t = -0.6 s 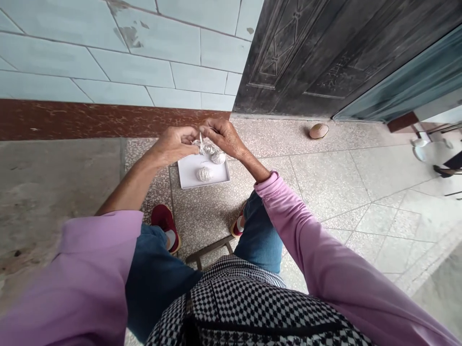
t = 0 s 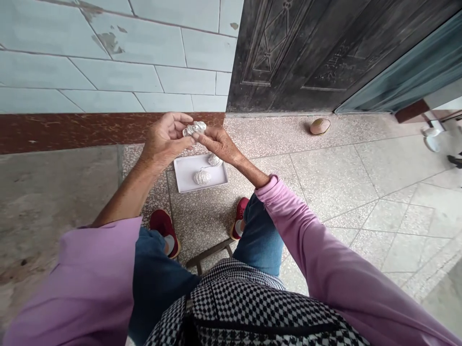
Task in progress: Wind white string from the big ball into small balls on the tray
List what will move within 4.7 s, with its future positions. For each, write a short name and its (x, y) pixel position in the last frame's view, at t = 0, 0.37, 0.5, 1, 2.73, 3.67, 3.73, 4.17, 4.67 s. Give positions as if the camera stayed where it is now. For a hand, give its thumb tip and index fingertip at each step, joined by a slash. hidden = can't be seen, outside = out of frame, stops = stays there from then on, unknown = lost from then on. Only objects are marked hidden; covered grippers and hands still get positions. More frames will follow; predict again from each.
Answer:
white string bundle: (194, 129) (193, 141) (196, 143) (205, 140) (202, 131) (194, 130) (197, 133) (209, 150) (184, 128)
left hand: (197, 142)/(189, 125) (202, 137)/(191, 136) (205, 134)/(189, 137) (212, 144)/(205, 133) (207, 137)/(197, 127) (202, 139)/(193, 130) (204, 140)/(199, 133) (217, 158)/(210, 157) (191, 140)/(188, 134)
right hand: (180, 130)/(201, 145) (182, 146)/(198, 152) (181, 148)/(201, 153) (192, 143)/(212, 151) (199, 134)/(203, 142) (194, 132)/(205, 146) (200, 124)/(207, 140) (202, 123)/(210, 137) unknown

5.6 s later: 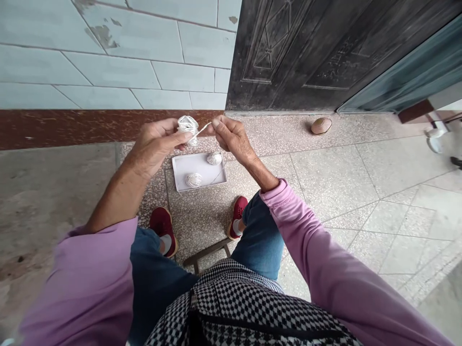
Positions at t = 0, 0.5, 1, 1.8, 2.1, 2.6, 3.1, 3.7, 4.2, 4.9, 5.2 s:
white string bundle: (188, 129) (185, 125) (202, 144) (203, 150) (193, 132) (187, 125) (186, 127) (192, 128) (205, 146) (206, 144) (188, 123)
round white string ball: (193, 180) (193, 180) (193, 180) (201, 179) (206, 173) stops
left hand: (194, 138)/(190, 131) (192, 134)/(179, 124) (202, 149)/(198, 144) (201, 155)/(199, 144) (194, 143)/(185, 127) (194, 136)/(182, 119) (191, 134)/(183, 125) (194, 139)/(180, 128) (202, 151)/(197, 141) (204, 151)/(200, 133) (196, 134)/(180, 120)
right hand: (198, 113)/(206, 140) (176, 151)/(195, 163) (195, 124)/(209, 145) (191, 126)/(204, 142) (187, 124)/(205, 146) (178, 123)/(189, 147) (175, 139)/(189, 160) (186, 143)/(196, 157) (196, 116)/(207, 144) (205, 112)/(216, 141) (186, 147)/(200, 158)

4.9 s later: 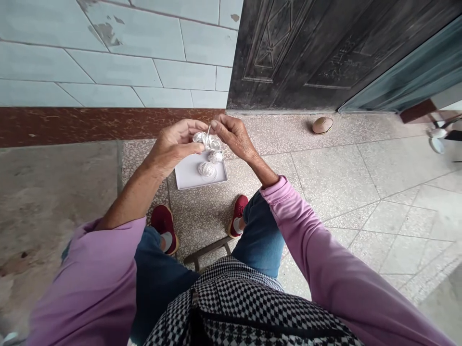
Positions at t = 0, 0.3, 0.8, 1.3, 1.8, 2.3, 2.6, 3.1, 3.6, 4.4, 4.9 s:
white string bundle: (206, 141) (189, 120) (209, 141) (193, 126) (193, 125) (202, 146) (192, 125) (205, 139) (189, 123) (165, 105) (12, 67)
left hand: (205, 148)/(201, 130) (197, 131)/(181, 117) (206, 150)/(201, 136) (197, 136)/(185, 122) (200, 136)/(192, 124) (209, 153)/(201, 141) (200, 135)/(186, 123) (207, 141)/(203, 135) (199, 132)/(184, 121) (170, 110)/(160, 110) (4, 82)/(30, 85)
right hand: (206, 109)/(217, 139) (187, 144)/(201, 156) (202, 111)/(217, 136) (182, 118)/(201, 144) (184, 119)/(205, 141) (191, 114)/(210, 134) (184, 145)/(203, 155) (191, 114)/(213, 134) (182, 132)/(203, 146) (178, 129)/(200, 147) (211, 116)/(224, 136)

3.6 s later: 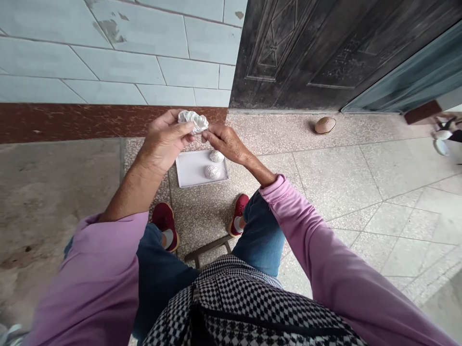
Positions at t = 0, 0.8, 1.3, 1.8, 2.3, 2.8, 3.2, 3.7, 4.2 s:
white string bundle: (193, 121) (169, 103) (20, 63) (17, 80) (176, 114) (200, 132) (195, 123) (192, 119) (203, 132)
left hand: (202, 130)/(187, 119) (174, 107)/(164, 107) (13, 77)/(37, 81) (27, 84)/(32, 97) (179, 117)/(169, 106) (204, 139)/(202, 127) (203, 129)/(193, 121) (202, 126)/(186, 120) (212, 139)/(205, 133)
right hand: (185, 129)/(205, 144) (182, 127)/(202, 145) (214, 114)/(227, 134) (234, 135)/(231, 137) (174, 133)/(179, 134) (194, 107)/(208, 133) (189, 110)/(211, 132) (188, 132)/(201, 146) (207, 106)/(214, 133)

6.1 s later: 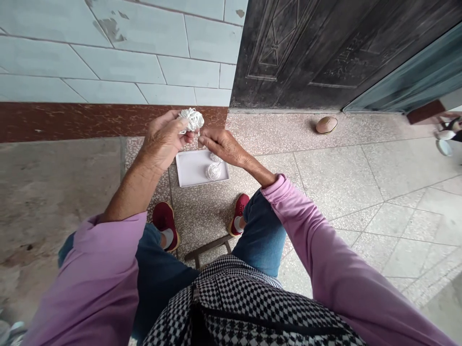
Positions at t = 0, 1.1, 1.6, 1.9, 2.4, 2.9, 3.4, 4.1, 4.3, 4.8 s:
white string bundle: (191, 120) (209, 138) (189, 122) (195, 125) (197, 124) (190, 126) (180, 111) (205, 140) (201, 131) (193, 132)
left hand: (195, 122)/(189, 119) (210, 140)/(210, 132) (196, 128)/(184, 116) (203, 132)/(199, 125) (203, 132)/(188, 119) (199, 138)/(192, 122) (180, 123)/(177, 107) (203, 149)/(200, 134) (200, 143)/(196, 126) (203, 142)/(185, 126)
right hand: (183, 134)/(203, 148) (201, 106)/(214, 132) (183, 144)/(202, 153) (184, 122)/(206, 144) (192, 115)/(209, 138) (186, 127)/(205, 143) (186, 107)/(210, 132) (195, 109)/(215, 130) (195, 115)/(213, 136) (184, 116)/(200, 136)

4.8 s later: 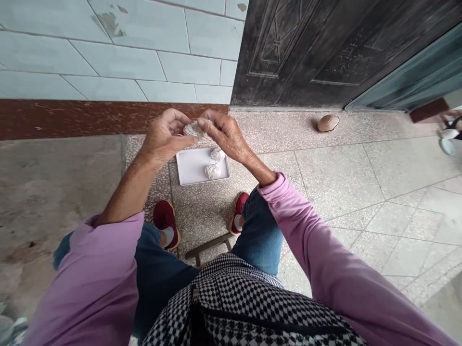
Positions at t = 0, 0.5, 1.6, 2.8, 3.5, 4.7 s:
white string bundle: (194, 130) (185, 118) (183, 119) (181, 119) (185, 121) (197, 158)
left hand: (204, 140)/(185, 124) (194, 129)/(177, 110) (197, 127)/(174, 112) (195, 128)/(175, 113) (190, 132)/(173, 115) (203, 168)/(197, 158)
right hand: (185, 113)/(201, 134) (179, 133)/(201, 146) (178, 148)/(196, 154) (175, 135)/(197, 151) (178, 140)/(197, 151) (191, 149)/(209, 162)

